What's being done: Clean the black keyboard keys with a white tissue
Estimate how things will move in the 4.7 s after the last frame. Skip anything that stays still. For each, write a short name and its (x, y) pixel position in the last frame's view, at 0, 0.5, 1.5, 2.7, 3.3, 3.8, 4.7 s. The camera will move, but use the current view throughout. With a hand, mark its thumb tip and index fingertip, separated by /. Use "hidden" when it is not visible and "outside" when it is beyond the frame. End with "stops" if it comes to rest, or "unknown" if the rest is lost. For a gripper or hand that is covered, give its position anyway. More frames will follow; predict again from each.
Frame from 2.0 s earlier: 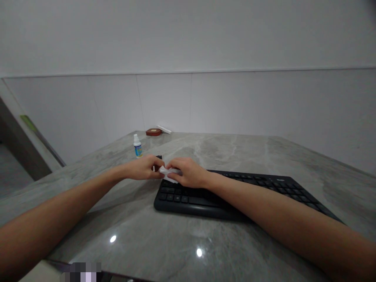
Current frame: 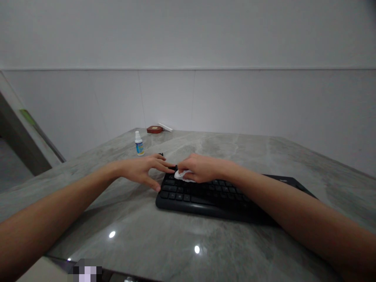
white tissue: (182, 176) (191, 176) (202, 177) (213, 179) (210, 178) (230, 181) (234, 181)
left hand: (160, 192)/(178, 174) (162, 184)/(170, 182) (164, 181)/(172, 184) stops
right hand: (186, 176)/(180, 176) (192, 177)/(185, 179) (203, 176)/(195, 178) (212, 177)/(207, 178) (217, 177)/(208, 179) (230, 181)/(225, 183) (238, 181)/(231, 182)

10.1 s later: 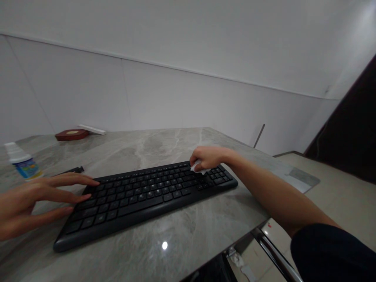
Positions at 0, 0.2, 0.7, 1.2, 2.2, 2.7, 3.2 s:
white tissue: (199, 168) (187, 171) (158, 178) (69, 197) (232, 165) (168, 150) (114, 170)
right hand: (197, 170)/(193, 171) (187, 173)/(183, 174) (157, 181)/(153, 182) (69, 201)/(69, 202) (232, 160)/(230, 159) (164, 146)/(164, 145) (119, 166)/(114, 164)

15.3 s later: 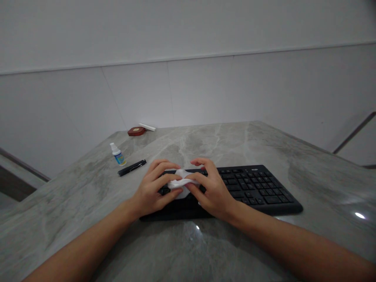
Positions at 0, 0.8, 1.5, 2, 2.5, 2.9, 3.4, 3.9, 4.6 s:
white tissue: (182, 183) (182, 191) (184, 195) (186, 182) (186, 180) (185, 188) (184, 184) (181, 181) (144, 155)
left hand: (180, 187)/(182, 182) (181, 184)/(179, 184) (175, 190)/(180, 193) (180, 188)/(186, 174) (179, 184)/(182, 177) (182, 188)/(179, 186) (181, 186)/(186, 171) (180, 187)/(181, 175) (155, 160)/(146, 162)
right hand: (189, 184)/(184, 180) (191, 180)/(187, 179) (191, 181)/(189, 168) (187, 188)/(181, 169) (191, 184)/(182, 174) (188, 185)/(183, 185) (187, 190)/(183, 167) (186, 188)/(178, 175) (181, 189)/(178, 188)

